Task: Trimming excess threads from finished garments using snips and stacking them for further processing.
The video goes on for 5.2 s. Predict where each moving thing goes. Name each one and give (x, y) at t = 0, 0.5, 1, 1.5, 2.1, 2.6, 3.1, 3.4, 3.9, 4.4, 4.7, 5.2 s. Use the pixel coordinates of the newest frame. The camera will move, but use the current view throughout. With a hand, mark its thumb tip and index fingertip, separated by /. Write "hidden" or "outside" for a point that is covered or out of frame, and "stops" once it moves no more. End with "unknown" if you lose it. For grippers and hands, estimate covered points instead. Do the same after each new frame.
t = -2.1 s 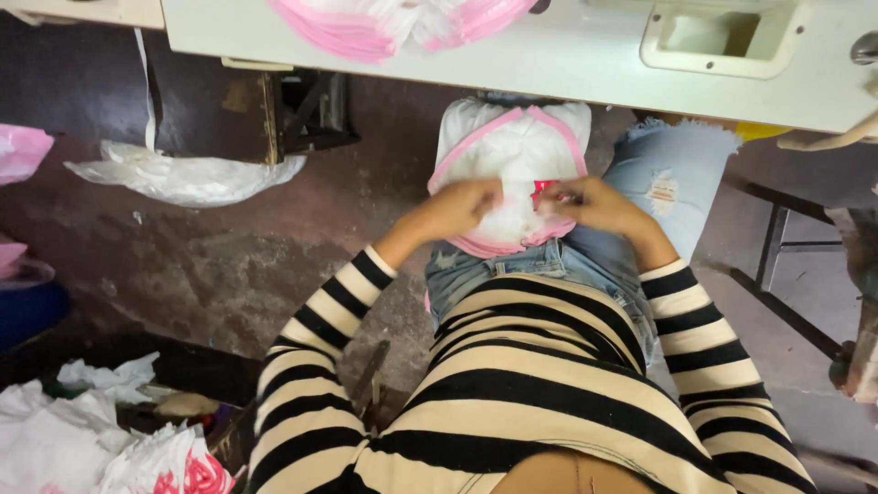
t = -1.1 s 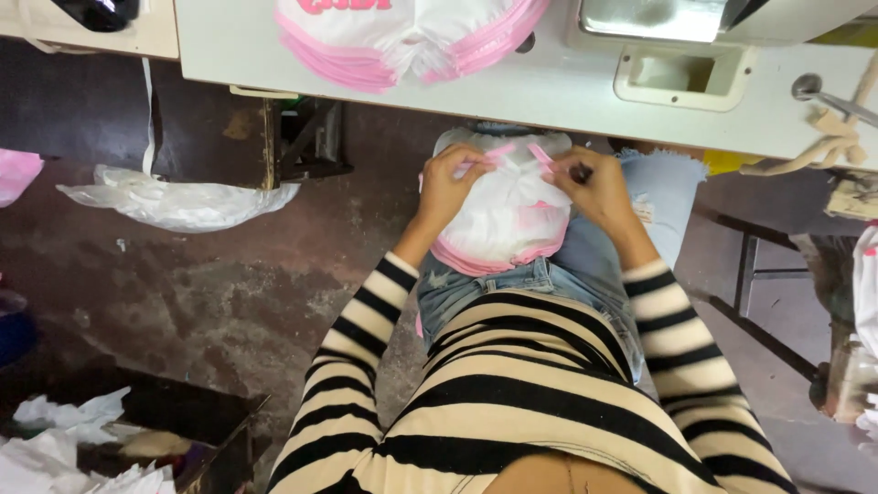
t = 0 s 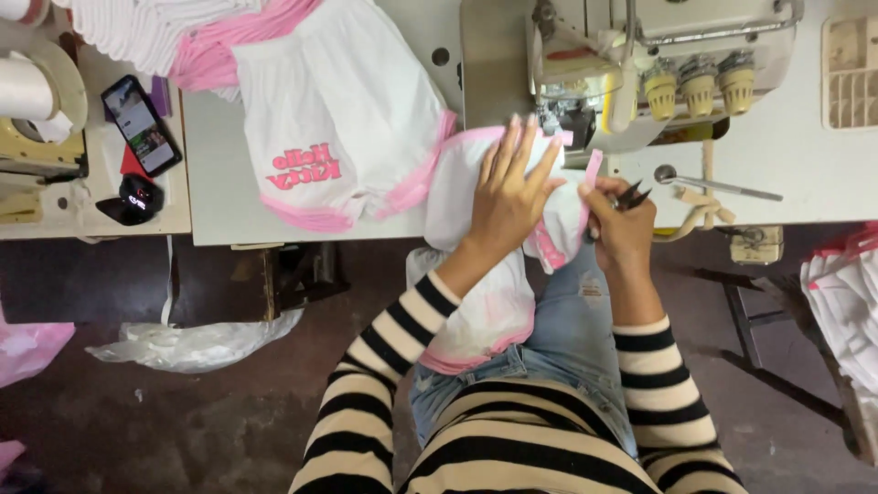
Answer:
black thread snips: (628, 199) (622, 188) (619, 184) (616, 183) (596, 185) (586, 169) (606, 198) (584, 191) (591, 187) (521, 160) (536, 200) (533, 148)
white shorts with pink trim: (505, 195) (522, 180) (510, 179) (509, 179) (470, 118) (482, 97) (478, 93) (488, 182) (488, 168) (479, 127) (476, 154) (488, 186)
left hand: (560, 169)/(556, 137) (513, 119)/(523, 87) (496, 94)/(503, 101) (569, 133)/(572, 131) (522, 191)/(546, 146) (471, 148)/(500, 124) (448, 72)/(436, 80) (463, 183)/(461, 186) (520, 149)/(532, 109) (518, 97)/(527, 56) (488, 129)/(491, 78) (475, 141)/(467, 132)
right hand: (583, 182)/(590, 182) (582, 171)/(588, 172) (578, 166)/(583, 166) (579, 160)/(577, 163) (553, 171)/(558, 180) (551, 148)/(559, 176) (577, 171)/(583, 205) (561, 166)/(553, 190) (560, 173)/(562, 186) (517, 157)/(518, 150) (525, 198)/(528, 195) (527, 148)/(524, 138)

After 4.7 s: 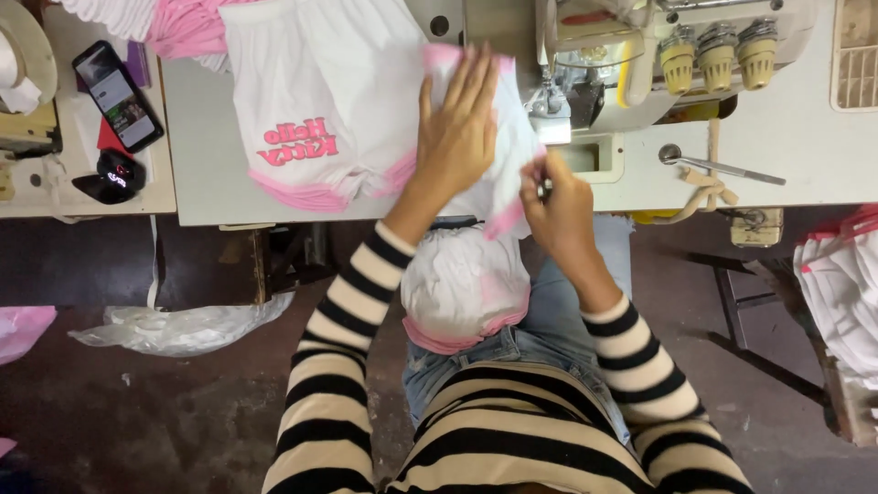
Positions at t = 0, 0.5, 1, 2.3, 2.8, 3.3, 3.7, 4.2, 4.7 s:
black thread snips: (543, 185) (542, 131) (594, 199) (523, 304) (518, 247) (514, 302) (516, 275) (520, 259) (514, 237)
white shorts with pink trim: (483, 137) (496, 168) (467, 255) (325, 200) stops
white shorts with pink trim: (465, 288) (465, 288) (465, 288) (466, 287) (466, 285) (474, 300) (474, 296) (467, 285) (467, 265)
left hand: (495, 111)/(500, 57) (483, 123)/(475, 113) (404, 251)/(407, 221) (448, 344)/(447, 338) (432, 267)/(437, 267) (451, 314)/(455, 291) (440, 297)/(452, 278) (413, 265)/(413, 247) (435, 239)/(447, 249)
right hand: (532, 184)/(535, 180) (536, 131)/(533, 121) (544, 213)/(544, 204) (504, 322)/(498, 317) (502, 263)/(499, 259) (503, 314)/(493, 308) (510, 286)/(498, 263) (504, 260)/(501, 254) (495, 251)/(500, 246)

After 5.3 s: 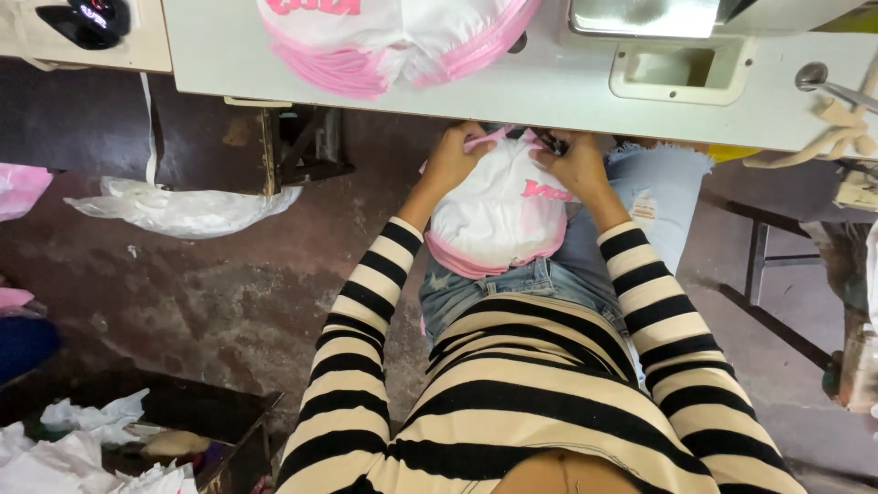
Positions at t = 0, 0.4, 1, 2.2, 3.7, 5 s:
black thread snips: (551, 143) (558, 158) (725, 153) (783, 87) (774, 63) (738, 68)
white shorts with pink trim: (499, 195) (499, 198) (598, 158) (633, 53) (612, 52) (602, 8)
left hand: (491, 145)/(488, 137) (492, 156)/(486, 149) (547, 117)/(546, 118) outside outside (515, 42)/outside
right hand: (528, 153)/(536, 141) (537, 166)/(543, 162) (663, 138)/(672, 144) (730, 63)/(739, 64) (730, 42)/(718, 52) (699, 57)/(695, 62)

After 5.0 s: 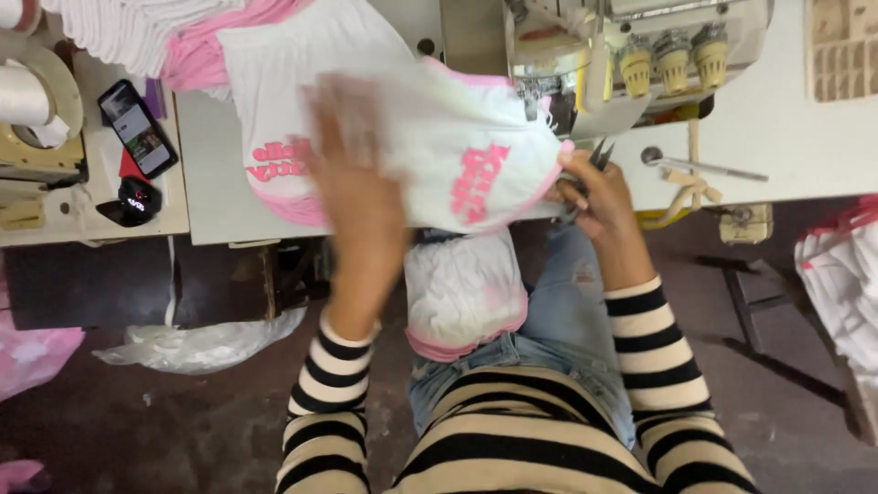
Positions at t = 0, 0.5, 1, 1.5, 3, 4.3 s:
black thread snips: (593, 165) (580, 165) (584, 178) (565, 174) (526, 182) (417, 194)
white shorts with pink trim: (473, 148) (464, 100) (454, 88) (482, 172) (463, 181) (263, 181)
left hand: (413, 179)/(394, 114) (480, 177)/(505, 156) (458, 114)/(445, 81) (446, 184)/(449, 193) (488, 158)/(464, 118) (227, 208)/(231, 193)
right hand: (563, 163)/(563, 166) (544, 153)/(547, 167) (548, 159)/(567, 193) (553, 153)/(529, 172) (514, 202)/(523, 178) (397, 175)/(376, 178)

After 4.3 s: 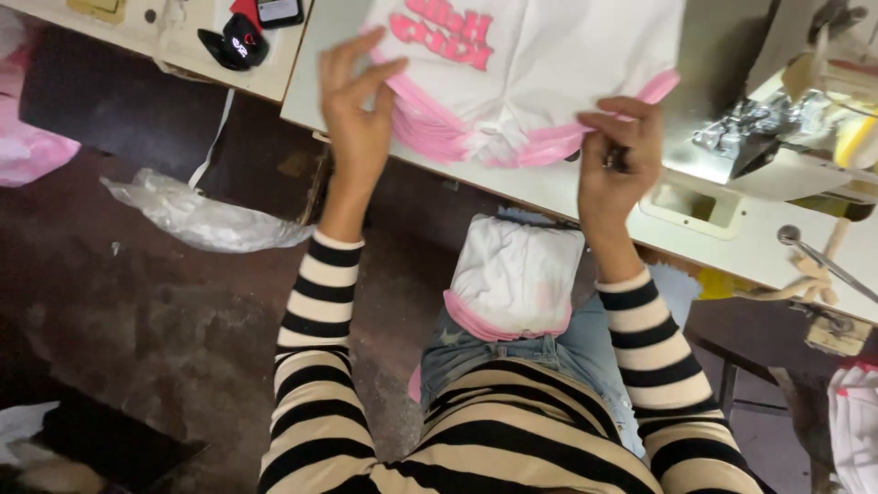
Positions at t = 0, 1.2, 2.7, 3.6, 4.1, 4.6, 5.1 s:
black thread snips: (616, 158) (579, 286) (572, 260) (812, 300) (757, 245) (762, 231) (764, 225)
white shorts with pink trim: (513, 277) (517, 308) (516, 295) (642, 236) (612, 196) (639, 177) (637, 180)
left hand: (386, 82)/(409, 67) (501, 282)/(506, 284) (504, 266)/(499, 261) (720, 186)/(712, 181) (710, 189)/(725, 155) (682, 129)/(717, 101) (684, 86)/(703, 88)
right hand: (600, 128)/(585, 121) (562, 299)/(557, 293) (549, 273)/(545, 263) (726, 268)/(750, 273) (717, 210)/(718, 214) (730, 200)/(729, 205) (729, 196)/(731, 198)

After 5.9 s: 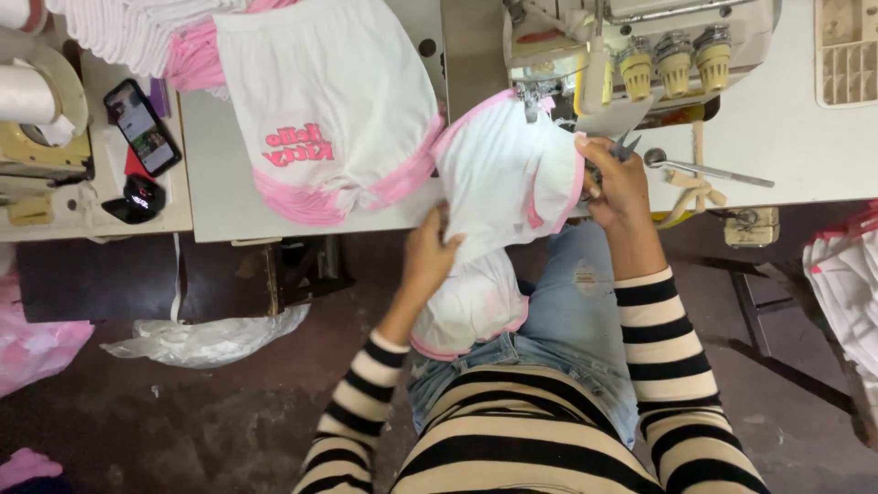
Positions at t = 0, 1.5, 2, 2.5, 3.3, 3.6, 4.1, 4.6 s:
black thread snips: (617, 152) (594, 178) (567, 177) (584, 192) (536, 184) (521, 124) (570, 196) (412, 176)
white shorts with pink trim: (508, 173) (455, 86) (479, 165) (497, 157) (487, 171) (476, 178) (401, 291) (303, 147)
left hand: (459, 217)/(428, 183) (416, 72)/(409, 83) (494, 143)/(514, 122) (523, 130)/(520, 93) (481, 141)/(456, 92) (462, 129)/(457, 127) (348, 284)/(349, 251) (215, 198)/(218, 191)
right hand: (580, 141)/(575, 145) (569, 154)/(567, 179) (530, 166)/(547, 183) (555, 170)/(559, 175) (516, 200)/(522, 171) (518, 130)/(513, 128) (518, 217)/(507, 207) (394, 165)/(371, 159)

